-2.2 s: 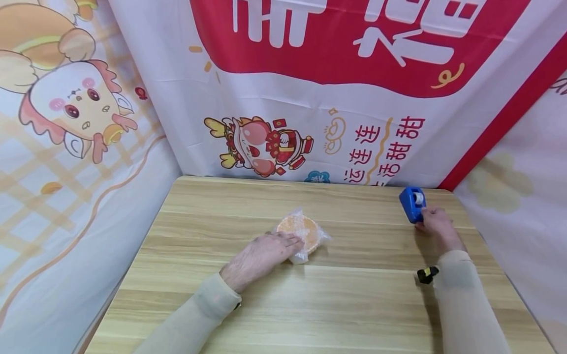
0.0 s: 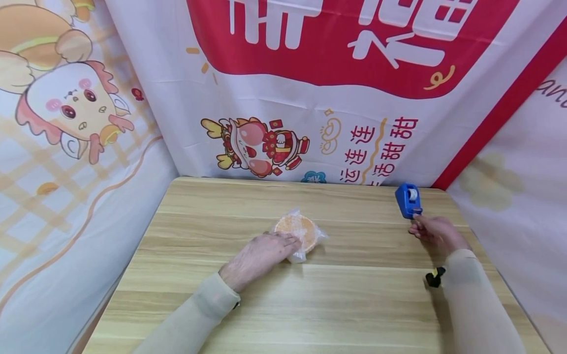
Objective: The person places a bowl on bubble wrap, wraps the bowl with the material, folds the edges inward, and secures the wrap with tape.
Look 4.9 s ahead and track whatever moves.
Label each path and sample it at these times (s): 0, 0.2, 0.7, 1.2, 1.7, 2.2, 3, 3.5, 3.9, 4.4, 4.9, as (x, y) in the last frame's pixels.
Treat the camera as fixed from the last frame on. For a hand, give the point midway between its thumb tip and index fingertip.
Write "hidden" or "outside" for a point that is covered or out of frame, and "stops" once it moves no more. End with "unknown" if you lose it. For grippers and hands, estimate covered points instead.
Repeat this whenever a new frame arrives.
piece of clear tape: (415, 218) (416, 219) (414, 221) (402, 215) (381, 214) (354, 218) (325, 222) (313, 224) (304, 228) (302, 230) (299, 233)
right hand: (409, 221) (409, 220) (409, 223) (396, 215) (370, 217) (346, 223) (317, 227) (308, 230) (298, 233) stops

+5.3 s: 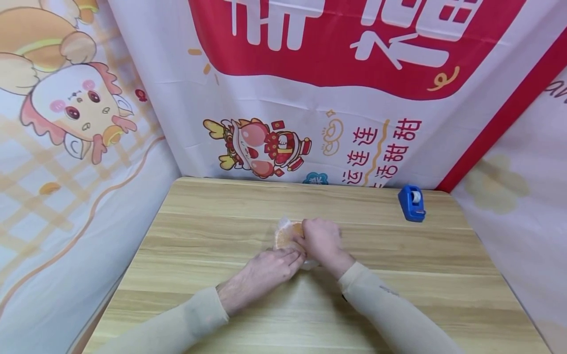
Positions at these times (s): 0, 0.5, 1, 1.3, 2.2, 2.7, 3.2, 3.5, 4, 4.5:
right hand: (295, 237) (294, 237) (302, 229) (312, 228) (307, 240) (308, 240) (301, 245) (298, 249) (300, 245) (306, 237)

